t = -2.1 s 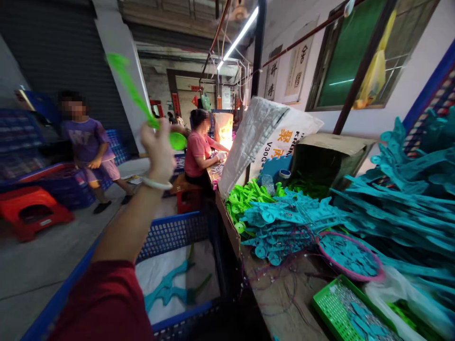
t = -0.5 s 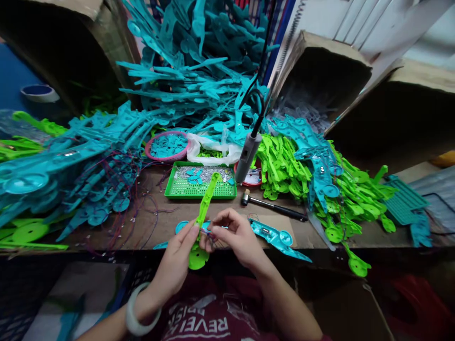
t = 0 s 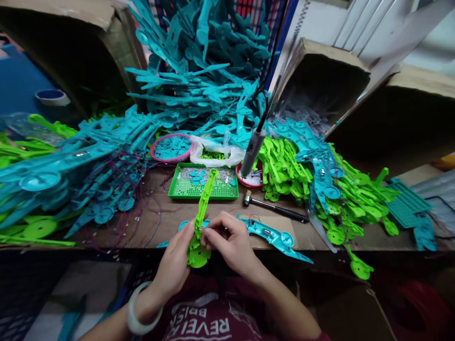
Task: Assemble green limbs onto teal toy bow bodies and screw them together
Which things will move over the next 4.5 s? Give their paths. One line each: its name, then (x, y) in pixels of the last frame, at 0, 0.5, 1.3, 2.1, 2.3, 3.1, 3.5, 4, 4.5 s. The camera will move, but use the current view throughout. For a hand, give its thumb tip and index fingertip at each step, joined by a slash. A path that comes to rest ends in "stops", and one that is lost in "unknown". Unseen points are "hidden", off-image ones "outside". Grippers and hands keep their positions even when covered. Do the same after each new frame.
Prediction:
green limb half with hollow channel: (203, 215) (204, 221) (203, 229) (214, 212) (211, 212) (217, 218) (221, 222) (216, 225) (140, 218)
left hand: (196, 222)/(205, 219) (200, 233)/(206, 232) (204, 225)/(212, 222) (207, 227)/(215, 213) (205, 225)/(214, 214) (213, 235)/(219, 222) (217, 239)/(224, 226) (215, 235)/(220, 235) (148, 213)/(146, 216)
right hand: (202, 228)/(205, 235) (198, 234)/(206, 239) (217, 201)/(209, 203) (214, 214)/(220, 218) (212, 219)/(213, 217) (219, 225)/(217, 222) (224, 229)/(220, 225) (214, 218)/(227, 209) (211, 242)/(210, 225)

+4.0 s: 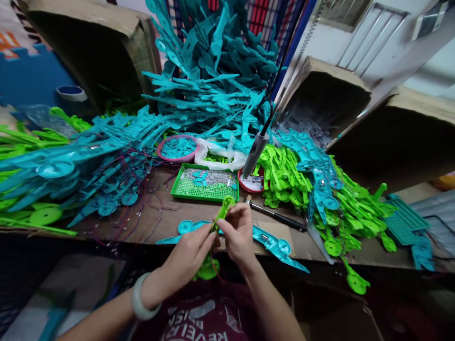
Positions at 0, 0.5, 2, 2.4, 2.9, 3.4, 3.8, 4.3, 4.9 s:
green limb half with hollow channel: (217, 225) (145, 214) (178, 218) (182, 221) stops
teal toy bow body: (242, 234) (243, 233) (252, 231) stops
left hand: (215, 235)/(220, 236) (152, 209)/(150, 212) (187, 214)/(180, 222) (187, 214)/(180, 222) (182, 228)/(184, 227) (179, 237)/(192, 229) stops
right hand: (216, 218)/(229, 210) (210, 243)/(210, 226) (191, 237)/(187, 235) (202, 233)/(196, 232) (204, 232)/(199, 232) (199, 233)/(198, 231) (198, 229)/(198, 231) (199, 231)/(196, 233) (200, 236)/(199, 238)

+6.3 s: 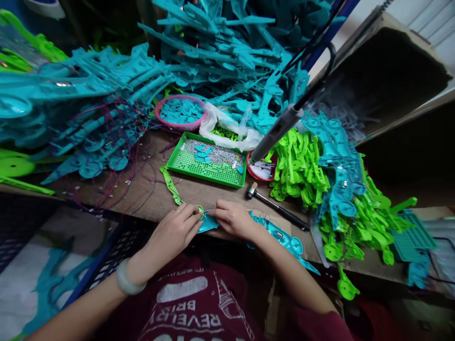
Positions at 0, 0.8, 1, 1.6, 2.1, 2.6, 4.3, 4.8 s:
gray electric screwdriver: (276, 133) (276, 133) (276, 133) (276, 133) (276, 133) (276, 133) (289, 134) (283, 144)
left hand: (201, 221)/(203, 218) (205, 219)/(213, 218) (205, 224)/(212, 220) (218, 228)/(218, 223) (220, 227)/(221, 226) (218, 228)/(223, 224) unknown
right hand: (215, 216)/(208, 215) (223, 215)/(214, 216) (221, 219)/(214, 215) (235, 218)/(229, 219) (233, 221)/(230, 222) (236, 219)/(230, 220) (420, 85)/(437, 78) unknown

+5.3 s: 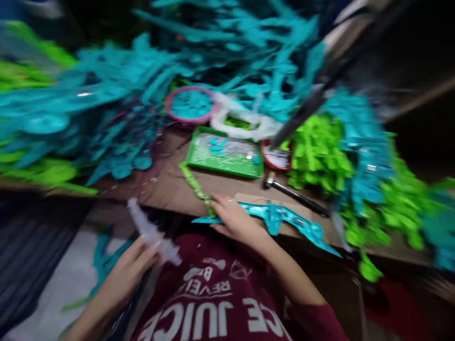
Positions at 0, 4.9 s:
teal toy bow body: (273, 217) (234, 198)
clear plastic limb insert: (153, 234) (181, 188)
left hand: (167, 230)/(170, 226) (192, 220)/(185, 201)
right hand: (206, 224)/(201, 203) (214, 200)/(207, 191)

